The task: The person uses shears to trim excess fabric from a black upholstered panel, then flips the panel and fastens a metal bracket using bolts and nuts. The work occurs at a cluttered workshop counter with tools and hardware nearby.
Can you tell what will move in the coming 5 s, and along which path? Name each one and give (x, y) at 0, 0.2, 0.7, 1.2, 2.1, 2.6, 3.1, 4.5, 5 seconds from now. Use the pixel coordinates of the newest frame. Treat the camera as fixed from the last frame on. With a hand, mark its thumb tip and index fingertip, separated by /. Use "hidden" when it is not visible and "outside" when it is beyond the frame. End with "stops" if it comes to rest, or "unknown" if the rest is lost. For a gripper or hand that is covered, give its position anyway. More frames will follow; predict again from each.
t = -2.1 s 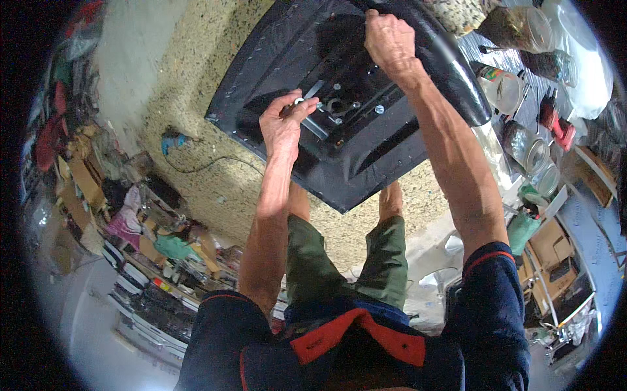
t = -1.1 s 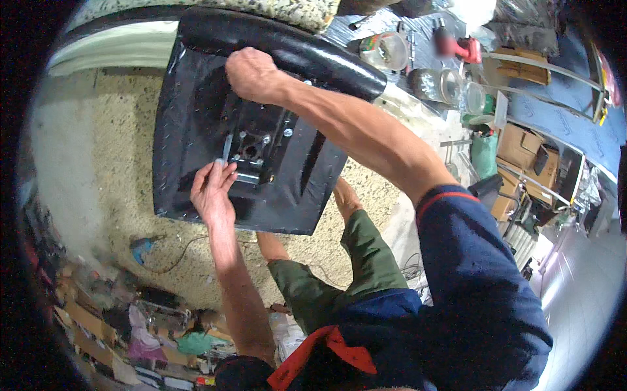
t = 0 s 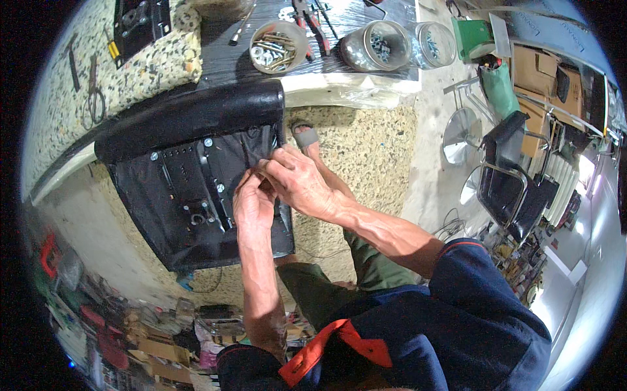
silver bolt with washer: (241, 176) (253, 169) (287, 150) (287, 178) (210, 231) (208, 249) (207, 243) (174, 184) (179, 180)
left hand: (257, 169)/(258, 161) (273, 164)/(277, 154) (284, 162)/(283, 149) (281, 181)/(283, 178) (215, 235)/(214, 235) (206, 250)/(205, 244) (210, 248)/(205, 241) (170, 187)/(168, 185) (173, 183)/(171, 179)
right hand: (271, 185)/(264, 166) (289, 179)/(281, 157) (299, 164)/(297, 157) (391, 47)/(394, 44) (342, 73)/(332, 60) (213, 252)/(210, 248) (201, 238)/(198, 234) (203, 206)/(207, 200) (204, 206)/(208, 200)

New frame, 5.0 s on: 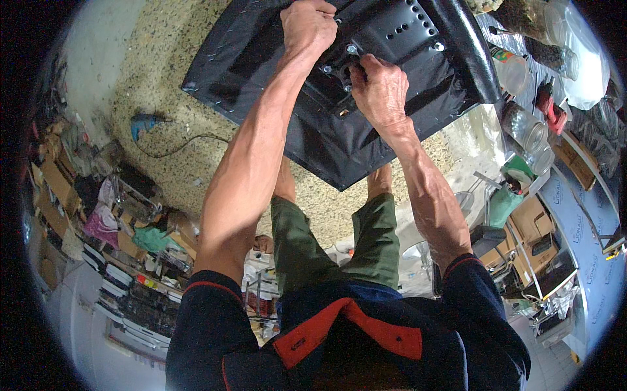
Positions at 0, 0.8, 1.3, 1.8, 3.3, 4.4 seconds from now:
silver bolt with washer: (337, 21) (370, 29) (346, 20) stops
left hand: (327, 14)/(329, 10) (368, 86)/(349, 59) (364, 82)/(354, 63) (364, 81)/(353, 64) stops
right hand: (354, 69)/(365, 69) (372, 35)/(379, 25) (350, 19)/(349, 7) (345, 19)/(342, 12) (337, 24)/(340, 16) (330, 22)/(346, 18)

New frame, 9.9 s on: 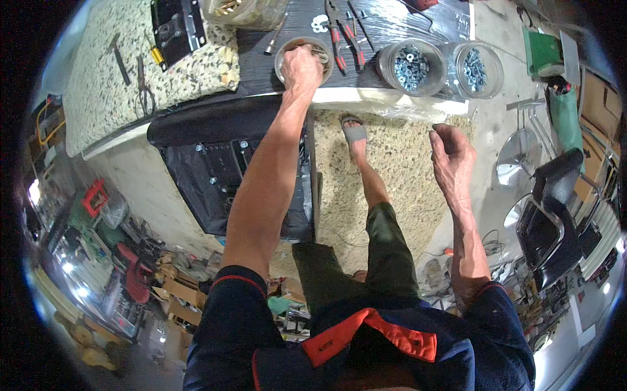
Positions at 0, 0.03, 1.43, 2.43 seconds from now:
short silver bolt: hidden hidden (482, 71) (364, 144)
left hand: (317, 54)/(313, 50) (319, 54)/(314, 51) (352, 144)/(349, 140) (361, 141)/(367, 137)
right hand: (436, 135)/(437, 132) (436, 134)/(438, 131) (481, 67)/(488, 71) (367, 143)/(372, 134)

